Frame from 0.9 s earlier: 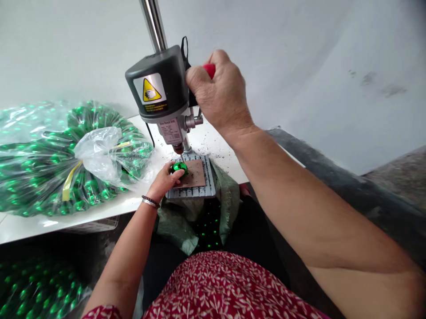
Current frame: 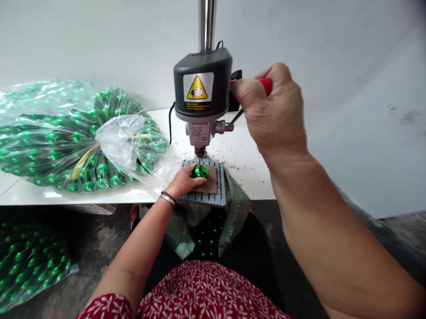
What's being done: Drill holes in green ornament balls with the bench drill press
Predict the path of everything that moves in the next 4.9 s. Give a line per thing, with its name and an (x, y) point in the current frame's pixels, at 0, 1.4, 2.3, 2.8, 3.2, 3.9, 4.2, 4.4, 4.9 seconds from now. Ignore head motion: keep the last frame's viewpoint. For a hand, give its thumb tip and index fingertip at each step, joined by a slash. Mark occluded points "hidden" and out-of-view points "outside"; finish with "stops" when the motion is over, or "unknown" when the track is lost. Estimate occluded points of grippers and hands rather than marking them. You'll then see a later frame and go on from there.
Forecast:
drill press lever with red knob: (264, 86) (245, 162) (267, 81) (266, 82) (266, 82) stops
green ornament ball: (200, 174) (201, 174) (199, 225) hidden hidden hidden hidden hidden hidden
green ornament ball: hidden hidden hidden hidden hidden (181, 186) (190, 175) (192, 173) (198, 171)
left hand: (205, 180)/(202, 168) (205, 181)/(203, 171) (200, 226)/(203, 223) (142, 175)/(148, 173) (152, 173)/(151, 164) (183, 187)/(181, 177) (194, 174)/(193, 169) (197, 173)/(195, 167) (203, 175)/(199, 163)
right hand: (235, 80)/(253, 94) (232, 154)/(235, 156) (247, 77)/(259, 88) (245, 80)/(255, 90) (244, 79)/(254, 90) (243, 77)/(256, 87) (240, 80)/(257, 89) (241, 75)/(258, 87) (239, 75)/(259, 87)

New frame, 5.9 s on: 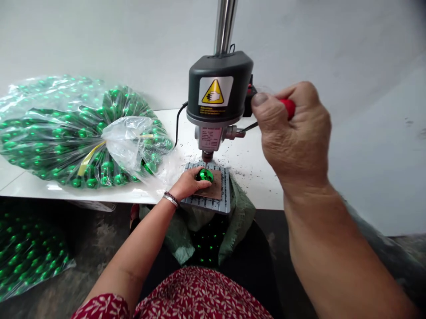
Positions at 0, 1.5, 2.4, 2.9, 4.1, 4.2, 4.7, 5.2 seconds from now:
drill press lever with red knob: (288, 108) (259, 171) (290, 102) stops
green ornament ball: (204, 177) (205, 177) (201, 212) (201, 230) hidden hidden hidden hidden
green ornament ball: hidden hidden hidden hidden hidden (155, 175) (183, 188) (187, 186)
left hand: (211, 183)/(209, 173) (210, 184)/(209, 175) (205, 227)/(200, 199) (204, 246)/(201, 215) (154, 174)/(154, 161) (160, 182)/(157, 165) (178, 181)/(188, 185) (190, 185)/(186, 181)
right hand: (257, 93)/(269, 115) (244, 163)/(241, 164) (267, 86)/(259, 110) (266, 96)/(271, 109) (266, 93)/(263, 109) (265, 94)/(263, 108) (263, 93)/(271, 107) (262, 94)/(269, 107)

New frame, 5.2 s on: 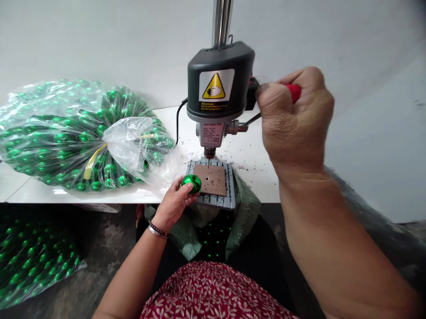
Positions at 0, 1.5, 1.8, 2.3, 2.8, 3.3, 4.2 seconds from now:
drill press lever with red knob: (293, 92) (291, 94) (293, 95) (283, 131) (274, 152) (289, 92) (290, 84)
green ornament ball: (191, 184) (208, 174) (208, 175) (209, 175) (209, 176) (207, 176) hidden
left hand: (193, 183)/(189, 179) (211, 182)/(206, 168) (212, 183)/(206, 168) (212, 183)/(206, 167) (213, 183)/(206, 169) (212, 184)/(206, 172) (155, 164)/(158, 154)
right hand: (264, 86)/(271, 99) (261, 87)/(271, 98) (263, 89)/(271, 103) (251, 117)/(265, 133) (254, 138)/(256, 147) (257, 86)/(269, 105) (259, 73)/(270, 94)

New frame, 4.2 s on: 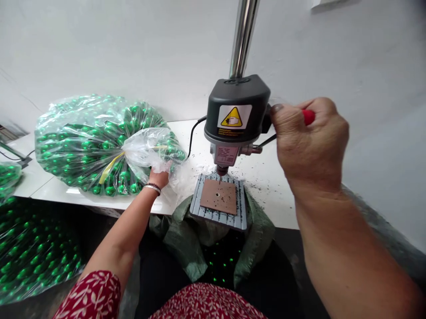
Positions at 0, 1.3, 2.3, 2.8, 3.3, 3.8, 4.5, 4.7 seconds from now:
drill press lever with red knob: (307, 117) (301, 97) (301, 96) (308, 106) (309, 116) (311, 130) (301, 157) (301, 160)
green ornament ball: hidden (199, 188) (216, 189) (217, 189) stops
left hand: (166, 174)/(169, 164) (204, 191)/(202, 183) (219, 196)/(214, 180) (220, 198)/(215, 182) (219, 200)/(218, 181) stops
right hand: (276, 105)/(287, 124) (276, 86)/(292, 108) (278, 82)/(296, 102) (280, 93)/(297, 113) (278, 94)/(293, 120) (279, 115)/(290, 133) (276, 143)/(289, 152) (275, 149)/(286, 156)

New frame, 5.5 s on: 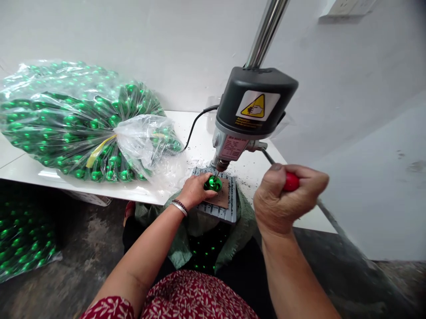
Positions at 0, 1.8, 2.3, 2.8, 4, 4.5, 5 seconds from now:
drill press lever with red knob: (290, 182) (321, 120) (327, 118) (323, 117) (322, 131) (304, 164) (286, 184)
green ornament ball: hidden hidden (174, 187) (198, 179) (213, 184) stops
right hand: (270, 171)/(278, 175) (290, 107)/(304, 117) (302, 99)/(305, 119) (296, 103)/(308, 117) (299, 113)/(305, 126) (285, 154)/(290, 161) (272, 171)/(272, 172)

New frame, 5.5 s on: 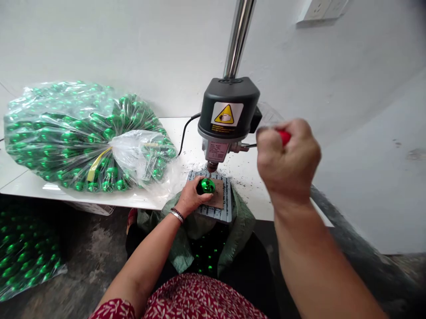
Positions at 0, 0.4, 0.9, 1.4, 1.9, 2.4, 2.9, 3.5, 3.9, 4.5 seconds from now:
drill press lever with red knob: (284, 137) (285, 117) (286, 118) (289, 118) (285, 117) (284, 116) (285, 118) (285, 118) (287, 122) (277, 167)
green ornament ball: (206, 187) (204, 240) hidden hidden hidden hidden hidden hidden hidden hidden
green ornament ball: hidden hidden hidden (167, 194) (194, 184) (203, 184) (205, 185) stops
left hand: (211, 195)/(208, 181) (201, 253)/(211, 226) (157, 177)/(158, 170) (166, 196)/(164, 181) (198, 188)/(194, 177) (207, 190)/(201, 178) (207, 192)/(204, 177) (210, 193)/(205, 179) stops
right hand: (260, 134)/(265, 142) (261, 117)/(271, 122) (262, 116)/(269, 121) (266, 112)/(273, 121) (262, 111)/(273, 120) (261, 110)/(277, 120) (263, 110)/(277, 120) (261, 112)/(277, 122) (261, 117)/(275, 125) (260, 148)/(265, 164)

